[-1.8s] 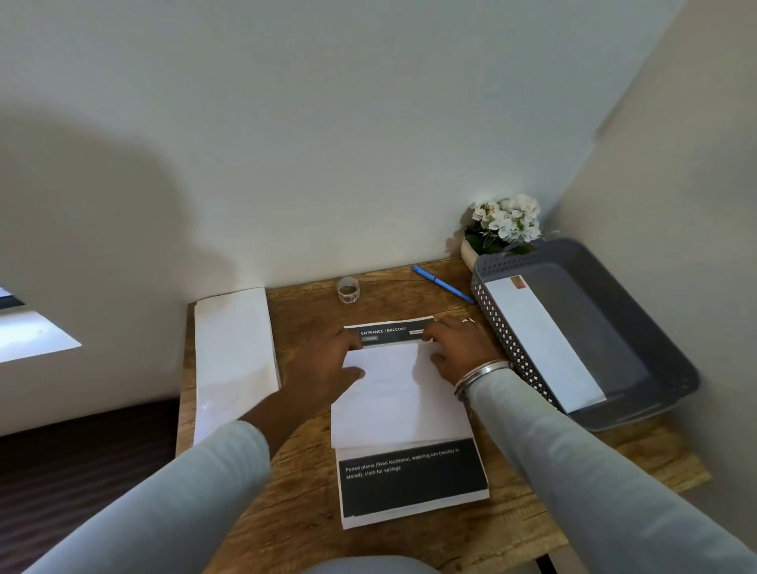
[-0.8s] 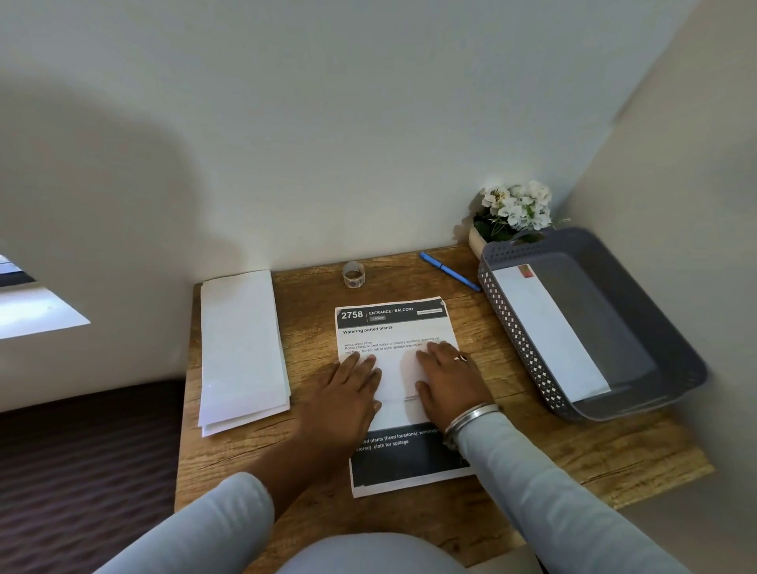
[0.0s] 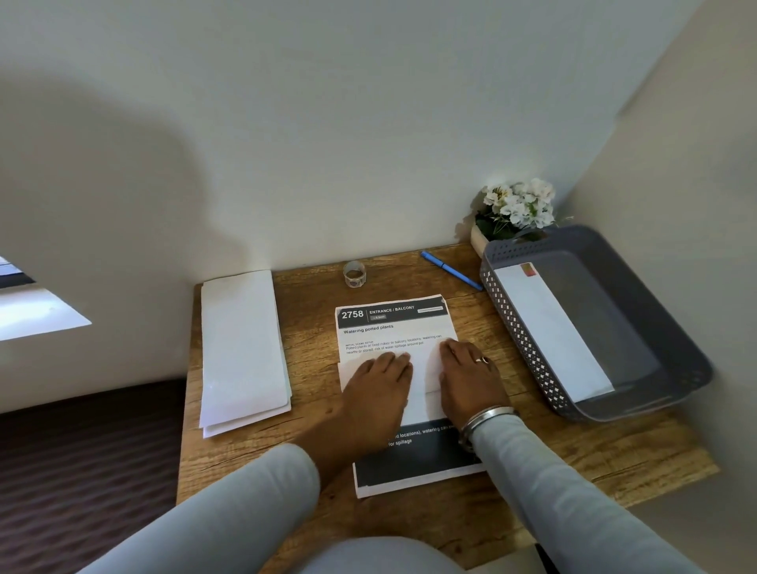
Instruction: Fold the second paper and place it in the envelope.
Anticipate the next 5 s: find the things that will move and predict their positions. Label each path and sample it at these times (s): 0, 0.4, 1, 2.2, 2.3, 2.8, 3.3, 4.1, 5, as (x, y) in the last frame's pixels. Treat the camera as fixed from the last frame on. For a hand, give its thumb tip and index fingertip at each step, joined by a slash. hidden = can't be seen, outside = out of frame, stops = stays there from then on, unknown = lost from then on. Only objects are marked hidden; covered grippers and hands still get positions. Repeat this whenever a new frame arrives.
folded white paper: (418, 391) (400, 389) (389, 390) (404, 387) (402, 387) (396, 387) (393, 390) (364, 398) (380, 393)
white envelope: (244, 346) (244, 346) (244, 346) (244, 346) (244, 346) (244, 346) (244, 346) (241, 345) (256, 330)
left hand: (402, 396)/(408, 354) (367, 392)/(365, 355) (361, 397)/(352, 361) (381, 383)/(367, 347) (366, 385)/(353, 352) (367, 388)/(357, 352) (357, 377)/(356, 373) (261, 410)/(258, 394) (265, 371)/(275, 363)
right hand: (444, 373)/(444, 338) (444, 374)/(445, 342) (408, 382)/(410, 344) (449, 381)/(462, 346) (449, 381)/(462, 347) (414, 387)/(426, 337) (397, 365)/(390, 356) (373, 371)/(362, 369) (396, 370)/(382, 370)

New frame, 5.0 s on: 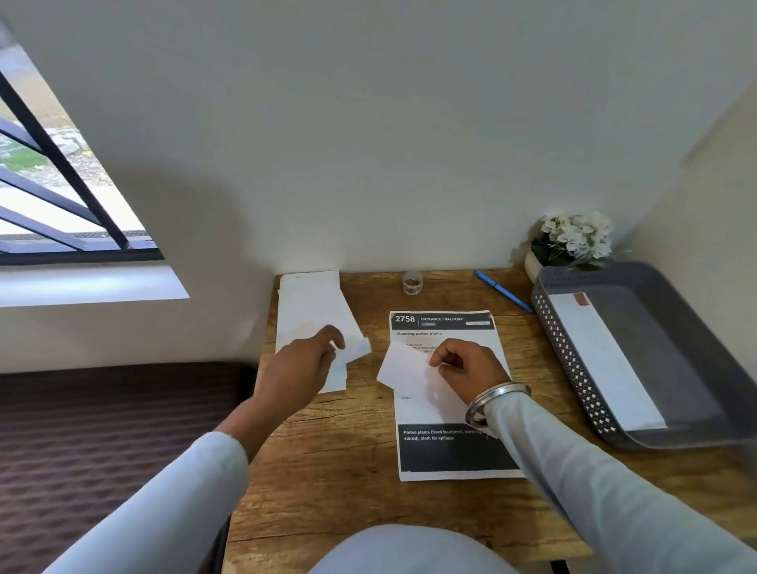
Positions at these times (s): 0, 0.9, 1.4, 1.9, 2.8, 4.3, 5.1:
folded white paper: (428, 386) (463, 389) (467, 387) (472, 387) (465, 398) (449, 408) (433, 391)
white envelope: (324, 317) (345, 322) (348, 327) (352, 328) (353, 328) (351, 327) (358, 328)
left hand: (330, 349)/(340, 343) (393, 356)/(391, 350) (403, 368)/(403, 346) (414, 370)/(407, 350) (413, 374)/(408, 350) (410, 373)/(413, 354) (420, 370)/(419, 352)
right hand: (445, 367)/(433, 364) (480, 371)/(465, 365) (484, 369)/(470, 361) (486, 365)/(473, 357) (478, 378)/(468, 371) (460, 389)/(456, 370) (450, 387)/(459, 369)

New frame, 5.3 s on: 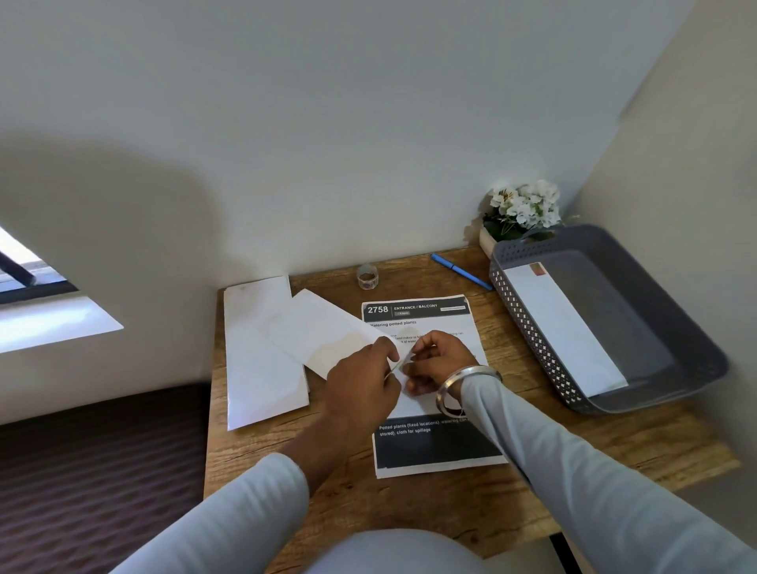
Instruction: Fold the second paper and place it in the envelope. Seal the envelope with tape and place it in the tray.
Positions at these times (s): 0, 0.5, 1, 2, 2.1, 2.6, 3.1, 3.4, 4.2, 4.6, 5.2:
white envelope: (329, 337) (322, 337) (320, 342) (371, 319) (359, 307) (396, 271) (404, 290) (400, 310) (396, 319) (399, 338) (443, 411)
left hand: (395, 371)/(391, 351) (393, 369)/(386, 348) (393, 368)/(389, 347) (364, 294)/(370, 259) (361, 260)/(367, 245) (353, 241)/(366, 233) (378, 253)/(390, 241) (381, 280)/(378, 250) (366, 261)/(370, 254) (346, 269)/(348, 260) (374, 365)/(368, 358)
right hand: (407, 376)/(416, 354) (396, 378)/(409, 359) (391, 376)/(392, 368) (406, 294)/(407, 295) (403, 267)/(404, 266) (429, 259)/(427, 235) (435, 270)/(431, 251) (424, 290)/(426, 268) (425, 273)/(427, 255) (427, 308)/(424, 294) (447, 364)/(437, 346)

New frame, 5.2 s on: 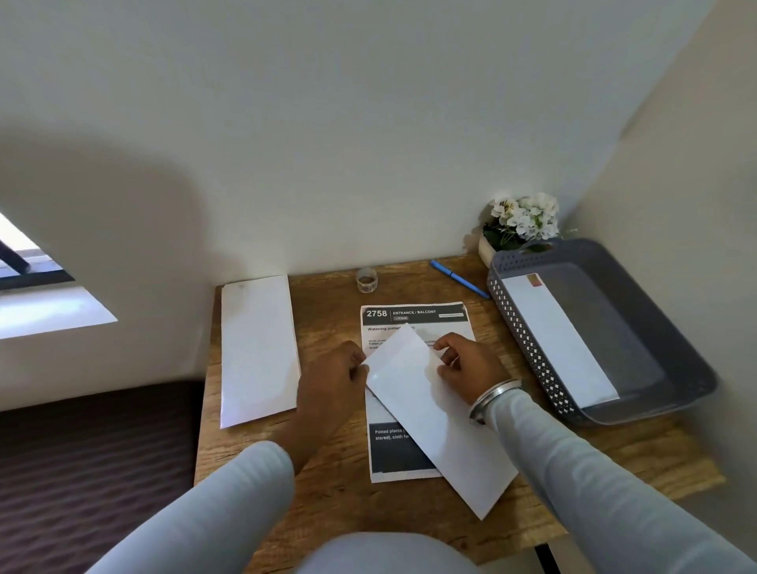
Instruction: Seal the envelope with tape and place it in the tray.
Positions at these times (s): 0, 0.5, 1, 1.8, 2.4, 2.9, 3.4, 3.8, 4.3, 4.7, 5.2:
white envelope: (438, 417) (436, 424) (435, 423) (434, 425) (432, 429) (433, 428) (436, 428) (429, 437) (434, 430) (436, 435) (436, 436)
left hand: (371, 368)/(365, 360) (367, 391)/(371, 372) (366, 412)/(368, 380) (360, 414)/(366, 375) (363, 410)/(369, 371) (368, 417)/(370, 383) (369, 425)/(376, 382) (370, 416)/(377, 372) (375, 418)/(379, 372) (373, 413)/(374, 384) (372, 417)/(377, 378)
right hand: (443, 370)/(434, 352) (428, 376)/(415, 356) (421, 366)/(404, 338) (416, 371)/(401, 340) (408, 380)/(390, 353) (424, 376)/(404, 347) (425, 375)/(405, 346) (418, 389)/(396, 362) (418, 373)/(396, 348) (424, 386)/(398, 362) (419, 380)/(398, 360)

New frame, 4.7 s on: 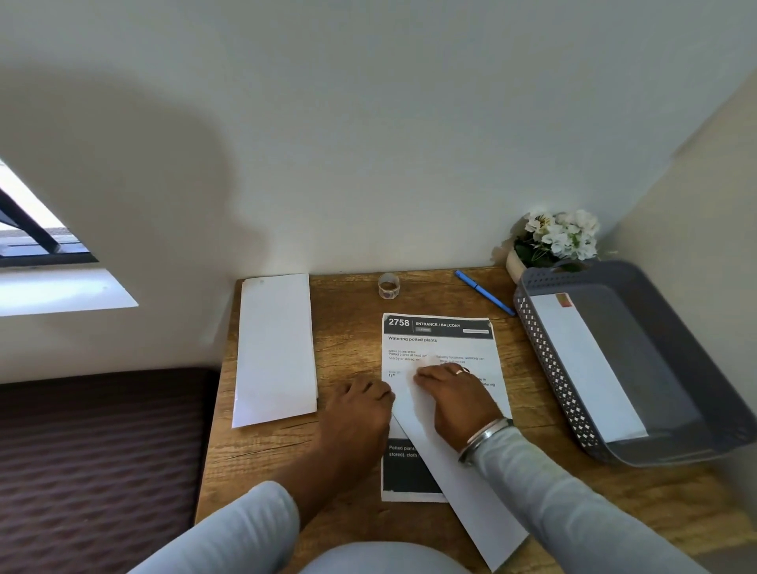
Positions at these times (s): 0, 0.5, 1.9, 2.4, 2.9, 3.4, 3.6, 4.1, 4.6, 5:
clear tape roll: (388, 286) (388, 286) (390, 286) (393, 315) (406, 347) (401, 353) (401, 352) (398, 354) (398, 353) (391, 342)
left hand: (386, 426)/(389, 396) (384, 430)/(393, 390) (379, 303)/(384, 286) (398, 319)/(392, 322) (405, 354)/(405, 351) (406, 360)/(403, 356) (406, 362)/(403, 358) (403, 369)/(403, 360) (390, 368)/(396, 357) (391, 348)/(390, 339)
right hand: (441, 403)/(416, 374) (436, 397)/(416, 373) (443, 394)/(423, 363) (445, 392)/(422, 364) (411, 356)/(416, 342) (409, 357)/(416, 350) (409, 359)/(416, 352) (408, 363)/(415, 357) (410, 358)/(416, 358) (404, 375)/(407, 372)

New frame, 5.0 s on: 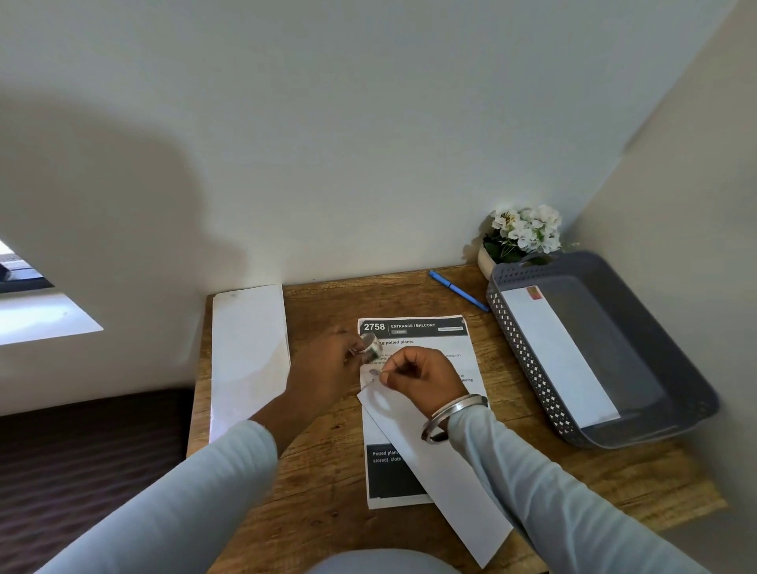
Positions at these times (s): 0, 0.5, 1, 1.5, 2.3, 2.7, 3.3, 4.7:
clear tape roll: (368, 347) (355, 304) (343, 300) stops
small piece of clear tape: (377, 373) (400, 363) (403, 354) (397, 373) (426, 378) (419, 372) (408, 364) (412, 370)
left hand: (369, 353)/(367, 344) (352, 313)/(354, 303) (392, 340)/(392, 325) (399, 374)/(401, 349) (398, 377)/(401, 350) (394, 369)/(404, 355) (401, 369)/(408, 365) (404, 366)/(400, 366)
right hand: (382, 380)/(384, 376) (408, 368)/(412, 365) (407, 363)/(413, 356) (401, 376)/(409, 356) (432, 388)/(440, 380) (419, 376)/(433, 371) (410, 368)/(425, 366) (415, 370)/(438, 378)

